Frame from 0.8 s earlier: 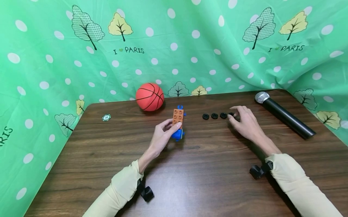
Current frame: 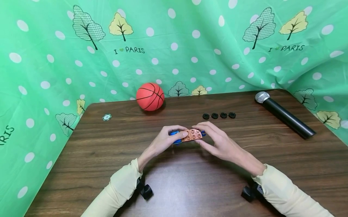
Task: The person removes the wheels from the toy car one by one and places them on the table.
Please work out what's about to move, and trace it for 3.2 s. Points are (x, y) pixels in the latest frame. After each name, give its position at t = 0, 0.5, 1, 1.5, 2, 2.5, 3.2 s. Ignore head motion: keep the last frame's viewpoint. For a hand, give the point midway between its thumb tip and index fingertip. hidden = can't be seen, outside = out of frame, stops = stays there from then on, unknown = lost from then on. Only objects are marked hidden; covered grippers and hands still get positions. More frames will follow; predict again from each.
blue and orange toy car: (188, 136) (191, 131) (189, 134) (187, 136) (181, 130) (178, 128) (177, 128)
left hand: (193, 132) (188, 132) (184, 137) (182, 138) (176, 131) (173, 129) (173, 128)
right hand: (201, 134) (205, 132) (204, 135) (204, 138) (196, 130) (191, 128) (190, 127)

